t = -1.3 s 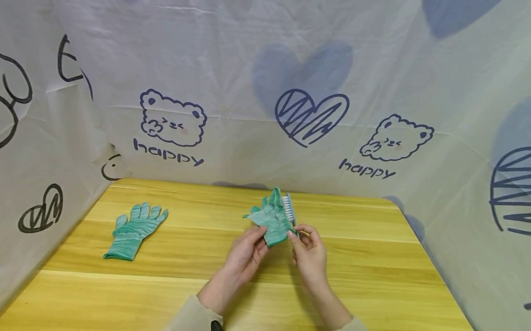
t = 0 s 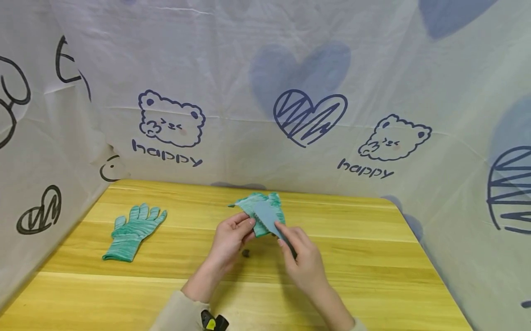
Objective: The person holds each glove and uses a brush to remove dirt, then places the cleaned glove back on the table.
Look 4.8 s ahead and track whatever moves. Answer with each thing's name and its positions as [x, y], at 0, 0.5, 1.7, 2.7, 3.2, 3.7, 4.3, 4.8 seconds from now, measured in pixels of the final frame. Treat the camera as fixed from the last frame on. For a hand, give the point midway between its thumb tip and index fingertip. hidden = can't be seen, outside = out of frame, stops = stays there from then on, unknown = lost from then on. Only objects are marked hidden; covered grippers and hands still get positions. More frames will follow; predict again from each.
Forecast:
blue cleaning brush: [275, 226] [275, 225] [287, 219] [276, 225] [284, 221] [297, 216] [273, 226] [275, 226]
right hand: [276, 228] [275, 228] [287, 222] [278, 227] [284, 224] [295, 218] [275, 229] [277, 228]

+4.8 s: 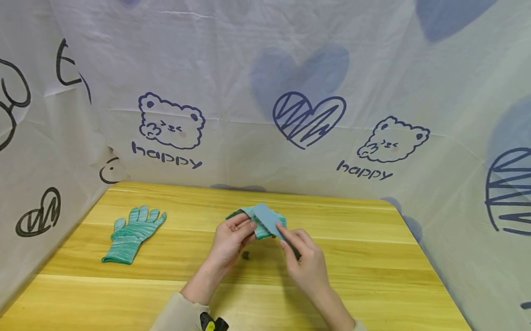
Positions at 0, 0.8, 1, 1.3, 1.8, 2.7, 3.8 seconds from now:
green knitted glove: [260, 221] [258, 220] [258, 220] [260, 220] [261, 218] [214, 219] hidden
blue cleaning brush: [275, 227] [281, 225] [281, 224] [284, 224] [298, 216] [335, 236] hidden
left hand: [255, 216] [254, 216] [254, 216] [254, 216] [251, 214] [206, 213] unknown
right hand: [277, 230] [282, 227] [282, 227] [285, 225] [296, 219] [332, 234] unknown

